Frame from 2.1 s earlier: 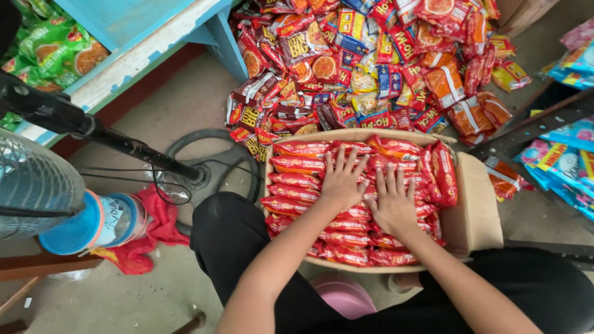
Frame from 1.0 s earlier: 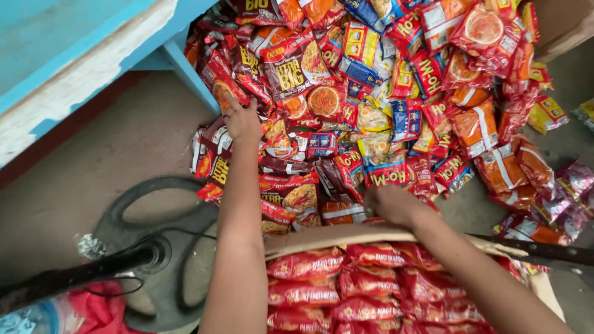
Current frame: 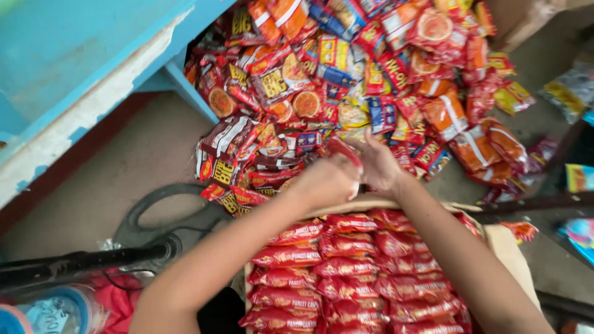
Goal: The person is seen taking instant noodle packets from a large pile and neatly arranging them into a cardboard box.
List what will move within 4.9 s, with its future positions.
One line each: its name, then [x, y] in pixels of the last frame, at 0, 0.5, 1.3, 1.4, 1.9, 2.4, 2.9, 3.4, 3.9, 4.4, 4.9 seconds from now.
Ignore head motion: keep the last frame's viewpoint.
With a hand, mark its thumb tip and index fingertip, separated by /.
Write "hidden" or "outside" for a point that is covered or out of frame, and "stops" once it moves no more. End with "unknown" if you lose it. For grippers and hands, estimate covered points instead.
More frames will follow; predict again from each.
red Pancit Canton noodle packet: [343, 156] [424, 284] [374, 327] [383, 314] [417, 278] [385, 261] [408, 257] [412, 287] [503, 315] [450, 319] [436, 304]
left hand: [355, 190]/[348, 182] [352, 253]/[346, 223] [387, 293]/[385, 276] [392, 305]/[391, 280] [375, 273]/[366, 248] [332, 234]/[332, 240] [360, 264]/[368, 258] [357, 258]/[368, 255] outside/[434, 314] outside outside
right hand: [367, 129]/[344, 141] [441, 259]/[424, 226] [402, 283]/[399, 277] [406, 271]/[403, 270] [469, 250]/[458, 253] [443, 245]/[436, 239] [453, 254]/[431, 252] [530, 308]/[456, 281] [511, 319]/[532, 286] [458, 316]/[465, 288] [432, 293]/[445, 282]

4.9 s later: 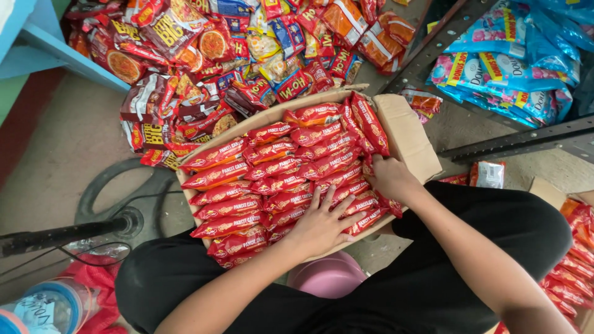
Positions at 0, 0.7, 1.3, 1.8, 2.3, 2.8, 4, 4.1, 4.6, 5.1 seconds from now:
red Pancit Canton noodle packet: [422, 102] [422, 102] [414, 122] hidden hidden hidden [320, 190] [302, 190] [268, 153] [294, 154]
left hand: [353, 239]/[362, 213] [350, 235]/[361, 208] [350, 119]/[348, 90] [361, 109]/[357, 102] [363, 107]/[358, 98] [361, 106]/[354, 93] [276, 167]/[317, 186] [267, 162]/[305, 165] [261, 161]/[258, 147] [267, 161]/[272, 155]
right hand: [370, 176]/[379, 164] [369, 169]/[377, 157] [409, 137]/[406, 132] [392, 114]/[393, 118] [384, 125]/[383, 129] [390, 135]/[388, 137] [369, 189]/[354, 173] [341, 210]/[319, 205] [329, 178]/[329, 153] [347, 150]/[349, 137]

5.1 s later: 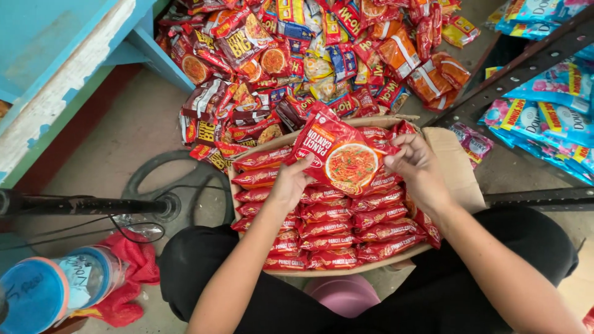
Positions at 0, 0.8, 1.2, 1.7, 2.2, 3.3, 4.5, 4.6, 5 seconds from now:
red Pancit Canton noodle packet: [339, 153] [336, 142] [333, 140] [337, 140] [368, 158] [428, 197] [445, 218] stops
left hand: [310, 157]/[314, 153] [306, 156]/[316, 151] [302, 156]/[311, 151] [310, 162]/[317, 153] [358, 204]/[360, 190] [398, 250]/[410, 223] [324, 176]/[317, 149] stops
right hand: [389, 157]/[393, 145] [392, 150]/[381, 159] [394, 151]/[387, 164] [379, 165]/[381, 168] [378, 168]/[375, 156] [424, 189]/[430, 186] [385, 175]/[396, 151] [385, 176]/[397, 151] [355, 188]/[369, 160]

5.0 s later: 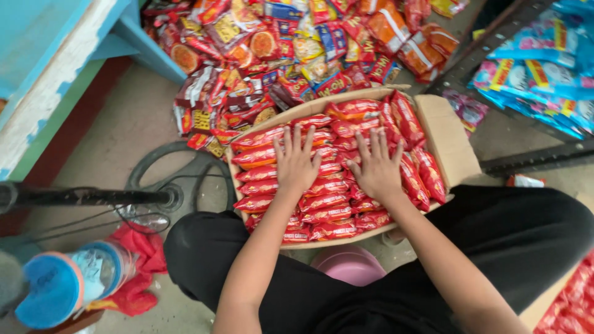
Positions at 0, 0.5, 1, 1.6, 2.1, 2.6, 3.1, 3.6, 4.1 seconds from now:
red Pancit Canton noodle packet: [357, 78] [357, 78] [357, 78] [357, 78] [357, 78] [357, 78] [357, 78] [357, 78] [358, 90]
left hand: [320, 152]/[312, 126] [316, 143]/[306, 126] [248, 130]/[231, 123] [277, 165]/[256, 140] [263, 146]/[233, 119] [279, 146]/[258, 123] [285, 115]/[276, 120] [297, 124]/[283, 150] [294, 122]/[282, 147]
right hand: [348, 161]/[360, 132] [348, 161]/[360, 133] [359, 150]/[366, 132] [367, 140]/[380, 115] [366, 138]/[380, 115] [366, 138]/[381, 116] [369, 98]/[377, 83] [356, 113]/[353, 113] [353, 102]/[380, 88]

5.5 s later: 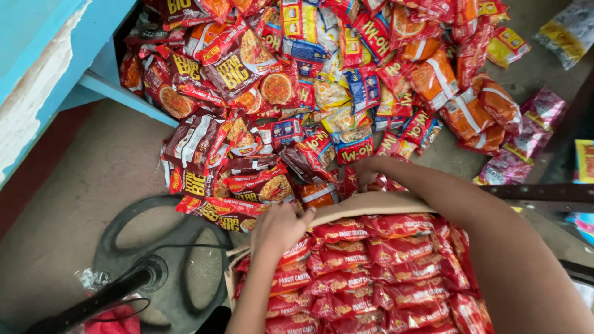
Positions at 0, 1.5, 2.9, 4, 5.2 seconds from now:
red Pancit Canton noodle packet: hidden outside outside [260, 310] [288, 303]
red Pancit Canton noodle packet: [371, 181] [392, 314] [343, 275] [341, 276] [368, 283]
left hand: [314, 210]/[297, 238] [250, 290]/[208, 262] [310, 313]/[283, 264] [298, 285]/[287, 249] [370, 247]/[357, 209]
right hand: [367, 194]/[367, 186] [403, 301]/[428, 260] [353, 332]/[333, 295] [302, 274]/[298, 238] [370, 178]/[369, 169]

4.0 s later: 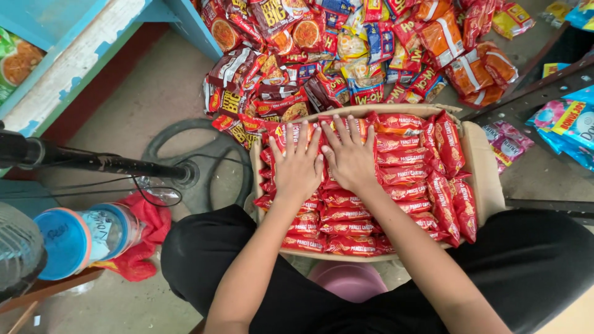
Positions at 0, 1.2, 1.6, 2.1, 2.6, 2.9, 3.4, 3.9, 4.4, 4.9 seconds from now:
red Pancit Canton noodle packet: [295, 153] [312, 158] stops
red Pancit Canton noodle packet: [351, 153] [369, 152] stops
red Pancit Canton noodle packet: hidden [389, 150] [383, 148] [375, 154] [374, 154] [375, 155] [363, 115] [434, 116] [371, 153] [399, 177]
red Pancit Canton noodle packet: hidden hidden hidden hidden hidden hidden hidden [468, 118] [453, 207] [453, 207]
left hand: [320, 157]/[316, 128] [374, 146]/[367, 128] [376, 149]/[369, 128] [375, 147]/[368, 128] [373, 148]/[365, 129] [373, 143]/[364, 125] [370, 144]/[364, 122] [376, 153]/[385, 95] [364, 155]/[351, 145] [412, 209]/[395, 152]
right hand: [324, 148]/[325, 122] [381, 144]/[381, 139] [374, 144]/[368, 135] [360, 143]/[359, 140] [356, 138]/[354, 135] [357, 141]/[357, 138] [375, 109]/[375, 106] [456, 107]/[456, 98] [427, 152]/[420, 150] [390, 168]/[395, 166]

